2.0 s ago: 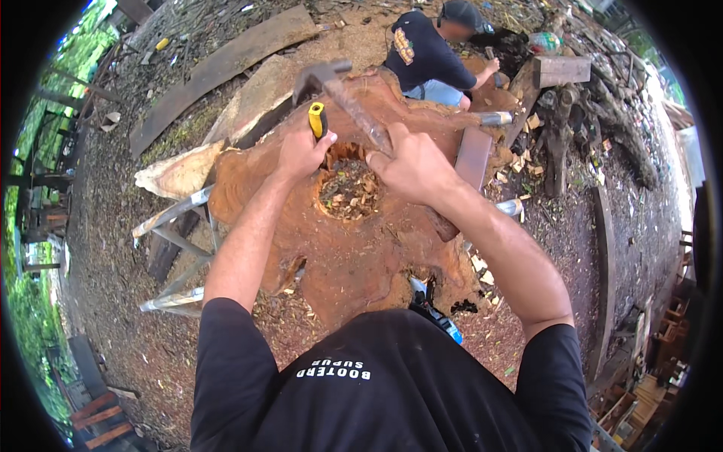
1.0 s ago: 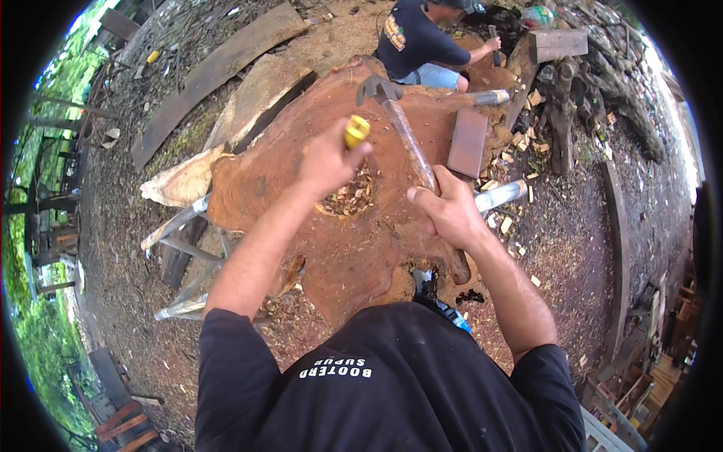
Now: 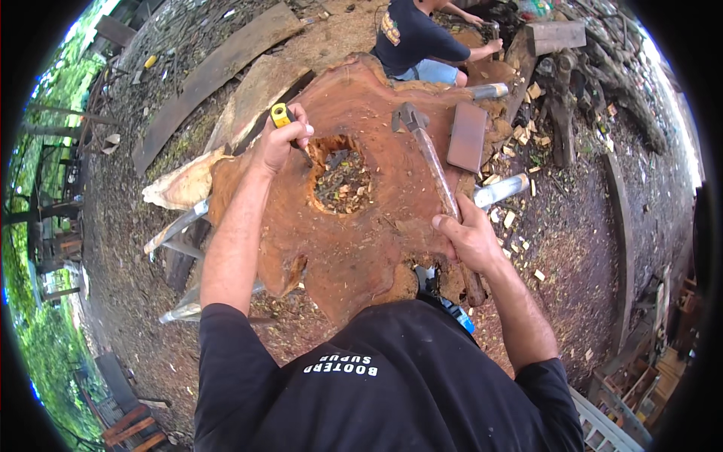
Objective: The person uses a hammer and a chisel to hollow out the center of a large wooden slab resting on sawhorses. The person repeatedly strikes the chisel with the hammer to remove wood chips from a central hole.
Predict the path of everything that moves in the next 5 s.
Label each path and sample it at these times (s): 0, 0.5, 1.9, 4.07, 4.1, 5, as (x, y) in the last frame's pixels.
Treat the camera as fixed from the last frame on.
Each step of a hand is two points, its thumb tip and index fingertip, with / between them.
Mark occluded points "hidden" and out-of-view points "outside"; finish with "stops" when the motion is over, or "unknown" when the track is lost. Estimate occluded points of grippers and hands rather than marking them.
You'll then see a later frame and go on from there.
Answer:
claw hammer with wooden handle: (445, 194) (439, 195) (335, 131) (457, 26) (475, 27) (363, 162)
chisel with yellow and black handle: (289, 129) (301, 134) (294, 138) (304, 141) (307, 140) (321, 147)
left hand: (306, 124)/(300, 123) (325, 132)/(313, 136) (318, 134)/(313, 137) (327, 139)/(323, 138) (326, 139)/(323, 140) (331, 144)/(328, 139)
right hand: (437, 213)/(444, 213) (428, 216)/(434, 210) (358, 174)/(380, 158) (377, 84)/(415, 72) (384, 59)/(429, 51) (377, 191)/(394, 177)

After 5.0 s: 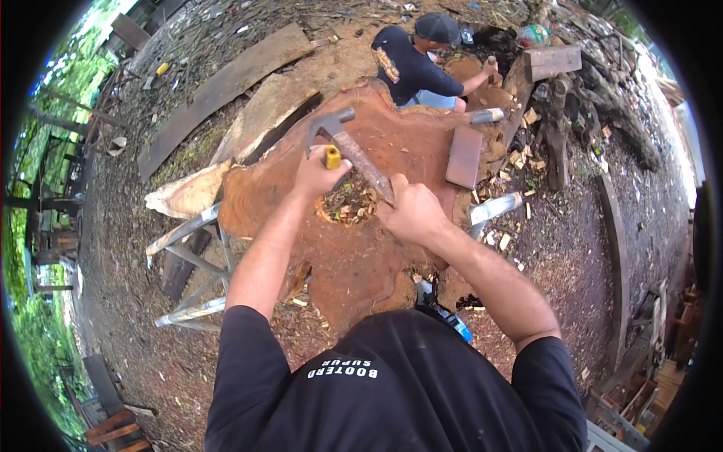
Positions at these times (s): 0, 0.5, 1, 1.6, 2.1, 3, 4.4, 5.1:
claw hammer with wooden handle: (373, 175) (448, 197) (442, 235) (427, 178) (362, 149) (398, 66) (363, 124) (386, 40)
chisel with yellow and black handle: (332, 162) (327, 143) (294, 133) (303, 132) (313, 133) (320, 133) stops
left hand: (342, 160)/(339, 155) (357, 137)/(345, 138) (294, 113)/(294, 111) (323, 130)/(312, 125) (331, 136)/(318, 132) (335, 136)/(324, 130) stops
right hand: (385, 202)/(400, 190) (441, 221)/(448, 213) (437, 252)/(444, 252) (427, 213)/(443, 203) (375, 171)/(390, 156) (369, 124)/(399, 103) (378, 145)/(393, 126) (387, 88)/(406, 71)

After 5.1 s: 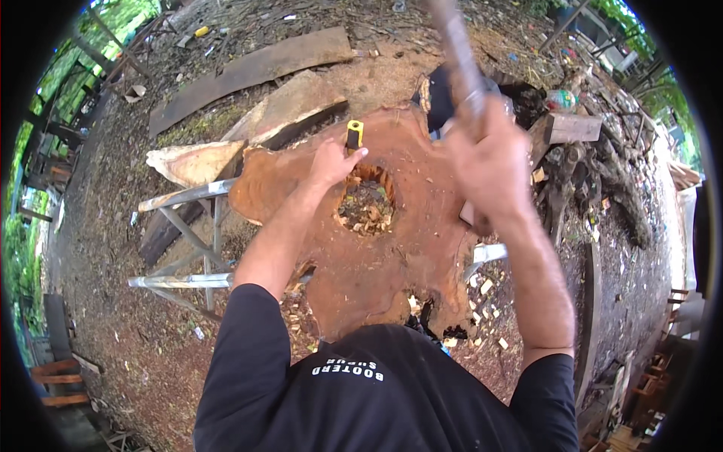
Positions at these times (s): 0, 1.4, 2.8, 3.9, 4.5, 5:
claw hammer with wooden handle: (465, 79) (507, 94) (420, 155) (464, 235) (465, 240) (455, 232)
chisel with yellow and black handle: (354, 140) (363, 136) (368, 135) (382, 159) (354, 143) (338, 142)
left hand: (365, 149)/(355, 140) (371, 146)/(363, 137) (372, 150)/(363, 136) (406, 150)/(400, 165) (377, 140)/(369, 147) (358, 153)/(351, 147)
right hand: (454, 120)/(471, 111) (459, 113)/(487, 104) (424, 180)/(440, 169) (453, 254)/(456, 248) (453, 260)/(455, 255) (444, 256)/(447, 251)

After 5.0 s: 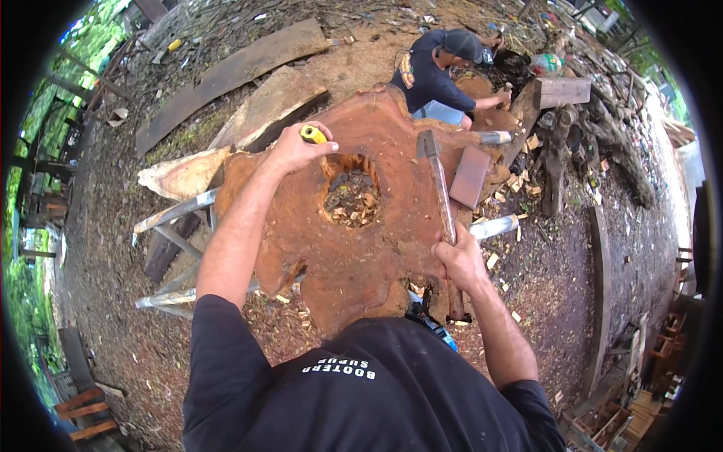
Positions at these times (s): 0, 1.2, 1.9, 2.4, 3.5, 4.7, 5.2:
claw hammer with wooden handle: (446, 215) (416, 140) (453, 135) (513, 120) (431, 192) (451, 229) (453, 233)
chisel with yellow and black handle: (315, 138) (343, 148) (345, 143) (343, 144) (355, 172) (333, 141) (331, 151)
left hand: (336, 145)/(329, 140) (354, 153)/(349, 148) (354, 150)/(348, 144) (352, 151)/(346, 146) (362, 184)/(359, 177) (353, 145)/(339, 140) (350, 154)/(340, 153)
right hand: (437, 242)/(440, 235) (402, 190)/(426, 174) (402, 172)/(425, 164) (434, 153)/(461, 143) (423, 220)/(435, 216) (441, 246)/(443, 244) (443, 250)/(444, 243)

